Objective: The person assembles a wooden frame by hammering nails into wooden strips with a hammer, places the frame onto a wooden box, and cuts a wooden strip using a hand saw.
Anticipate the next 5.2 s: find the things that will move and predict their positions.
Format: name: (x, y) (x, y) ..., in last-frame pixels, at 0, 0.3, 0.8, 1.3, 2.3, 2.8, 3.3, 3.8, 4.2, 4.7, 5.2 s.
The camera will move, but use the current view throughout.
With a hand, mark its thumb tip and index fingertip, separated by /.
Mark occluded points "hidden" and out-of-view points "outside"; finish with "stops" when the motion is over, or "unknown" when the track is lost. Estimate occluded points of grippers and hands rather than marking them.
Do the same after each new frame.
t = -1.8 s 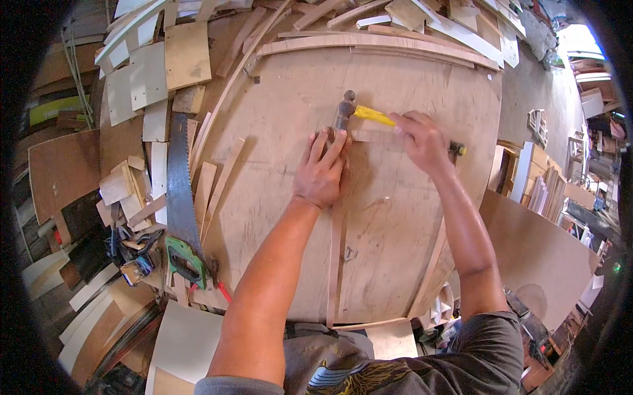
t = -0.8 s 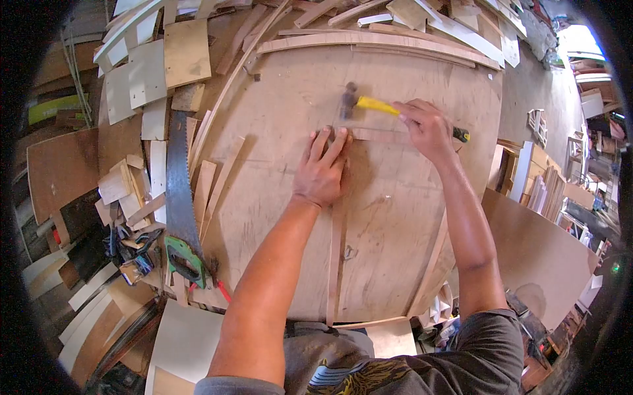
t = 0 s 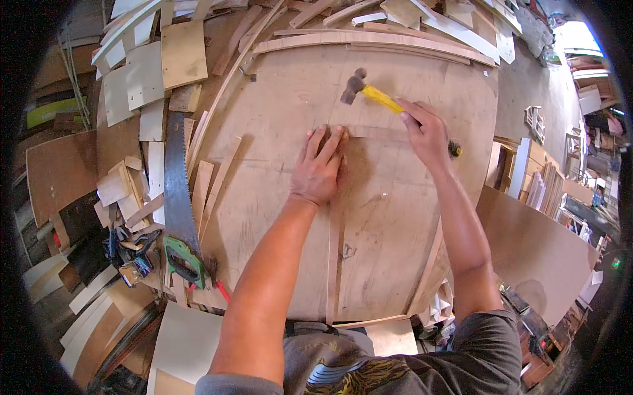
yellow and black hammer: (400, 109) (417, 147) (395, 221) (395, 231) stops
rectangular wooden frame: (389, 224) (390, 235) (392, 241) (397, 241) (428, 255) (414, 259) (394, 256) (388, 256) (389, 257) (383, 257) (383, 259)
left hand: (343, 160)/(345, 134) (342, 152)/(337, 127) (346, 141)/(338, 119) (346, 135)/(336, 115) (443, 220)/(440, 208) (389, 240)/(384, 230) (335, 218)/(335, 200) (360, 162)/(364, 137) (351, 151)/(359, 128) (298, 196)/(293, 172) (280, 244)/(270, 224)
right hand: (403, 114)/(397, 100) (419, 153)/(423, 137) (396, 228)/(403, 214) (435, 236)/(446, 225) (445, 239)/(446, 233) (446, 242)/(449, 237) (360, 264)/(366, 258) (414, 304)/(432, 307) (392, 312)/(403, 316) (420, 303)/(430, 301) (447, 289)/(457, 286)

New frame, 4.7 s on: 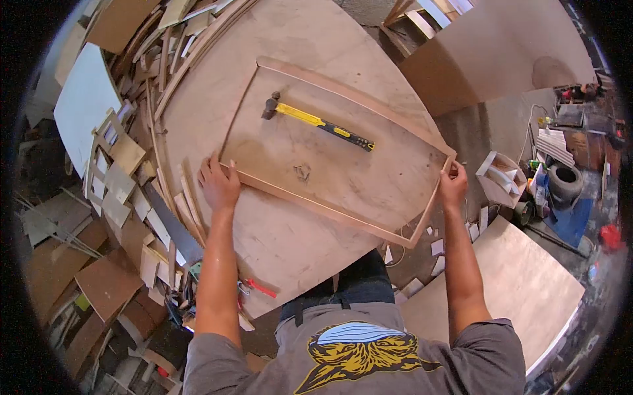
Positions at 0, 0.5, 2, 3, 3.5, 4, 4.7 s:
yellow and black hammer: (318, 122) (318, 122) (318, 122) (367, 130) (321, 70) stops
rectangular wooden frame: (334, 150) (331, 150) (337, 155) (336, 159) (338, 160) (338, 156) (330, 188)
left hand: (231, 164)/(214, 152) (244, 204)/(226, 195) (245, 216)/(231, 213) (260, 236)/(248, 233) (263, 235)/(250, 235) (248, 209)/(236, 209) (252, 244)/(248, 251)
right hand: (443, 169)/(452, 160) (449, 132)/(456, 122) (445, 135)/(451, 122) (372, 136)/(368, 124) (323, 74)/(319, 63) (434, 102)/(440, 94) (424, 112)/(426, 101)

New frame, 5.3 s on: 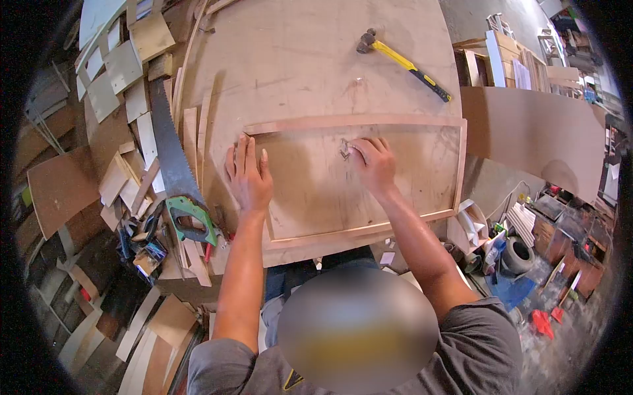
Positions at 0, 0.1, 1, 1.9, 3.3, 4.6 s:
rectangular wooden frame: (361, 178) (362, 177) (353, 170) (336, 153) (330, 150) (339, 157)
small metal nail: hidden (346, 147) (304, 113) (247, 121) stops
right hand: (352, 151)/(354, 145) (349, 148)/(351, 142) (304, 115)/(304, 109) (251, 113)/(249, 112) (250, 119)/(248, 115) (280, 101)/(282, 85)

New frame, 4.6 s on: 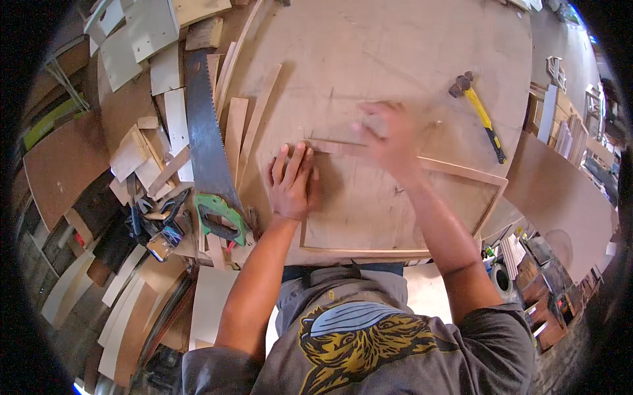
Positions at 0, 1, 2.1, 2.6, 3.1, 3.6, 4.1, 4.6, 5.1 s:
yellow and black hammer: (484, 118) (398, 151) (378, 148) (379, 148) (380, 144) (377, 150) (376, 152) (379, 149) (378, 143)
rectangular wooden frame: (398, 203) (407, 213) (402, 211) stops
right hand: (357, 126)/(364, 108) (402, 161)/(400, 139) (386, 157)/(376, 133) (383, 160)/(377, 136) (384, 156)/(375, 132) stops

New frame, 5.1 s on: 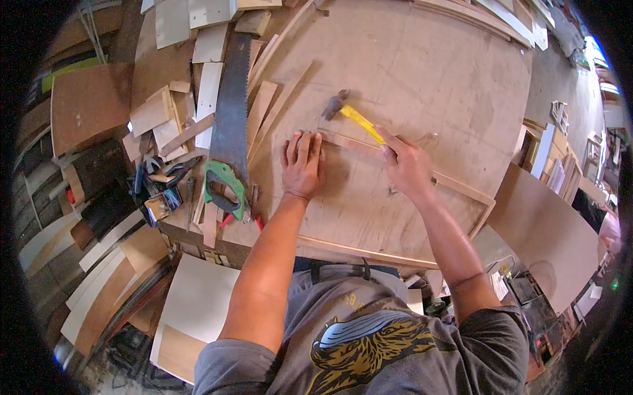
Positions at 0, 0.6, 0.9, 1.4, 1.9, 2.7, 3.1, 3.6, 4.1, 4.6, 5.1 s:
yellow and black hammer: (381, 138) (379, 141) (386, 132) (382, 134) (377, 142) (421, 110) stops
rectangular wooden frame: (394, 206) (394, 207) (394, 207) (394, 207) (392, 209) (384, 219) (380, 217) (391, 225) (401, 221) (418, 218) (440, 217)
left hand: (322, 154)/(318, 135) (321, 155)/(318, 136) (322, 155)/(318, 135) (321, 155)/(316, 135) (321, 156)/(316, 137) (318, 154)/(308, 138) (320, 157)/(304, 143) (338, 157)/(329, 132) (334, 156)/(331, 133) (331, 155)/(319, 135) (437, 191)/(444, 175)
right hand: (383, 151)/(377, 130) (384, 149)/(377, 129) (388, 144)/(379, 124) (386, 142)/(377, 123) (384, 151)/(375, 133) (422, 116)/(427, 105) (422, 119)/(431, 105) (441, 195)/(460, 189) (467, 242)/(479, 244) (465, 240)/(473, 237) (465, 239)/(474, 236)

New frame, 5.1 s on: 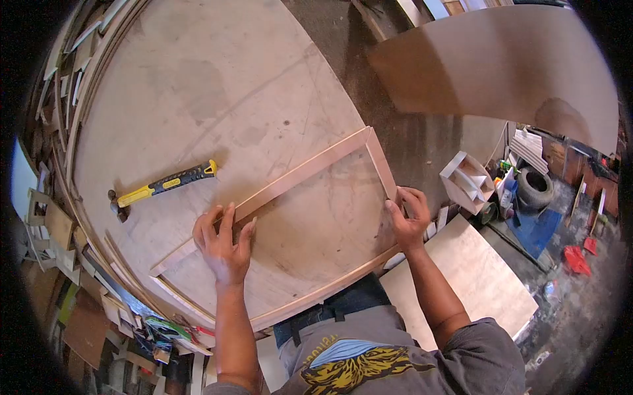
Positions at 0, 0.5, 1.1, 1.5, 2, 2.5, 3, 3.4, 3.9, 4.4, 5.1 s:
rectangular wooden frame: (287, 242) (275, 246) (250, 252) (248, 256) (240, 269) (245, 271) (236, 268) (237, 262) (230, 274) (231, 274) (227, 232)
small metal nail: hidden hidden hidden hidden hidden hidden hidden hidden (216, 254) (222, 210) (227, 84)
left hand: (250, 224)/(231, 206) (223, 232)/(208, 218) (200, 248)/(185, 240) (199, 251)/(184, 245) (188, 272)/(174, 268) (193, 282)/(179, 278) (191, 290)/(180, 287) (189, 288)/(177, 285) (187, 275)/(174, 272) (183, 201)/(167, 187) (214, 159)/(196, 126)
right hand: (389, 204)/(399, 189) (369, 195)/(378, 178) (328, 176)/(329, 159) (248, 199)/(239, 173) (186, 108)/(188, 74) (323, 167)/(325, 155) (271, 149)/(272, 137) (224, 254)/(217, 251) (221, 251)/(215, 250) (220, 209)/(227, 211) (229, 84)/(227, 79)

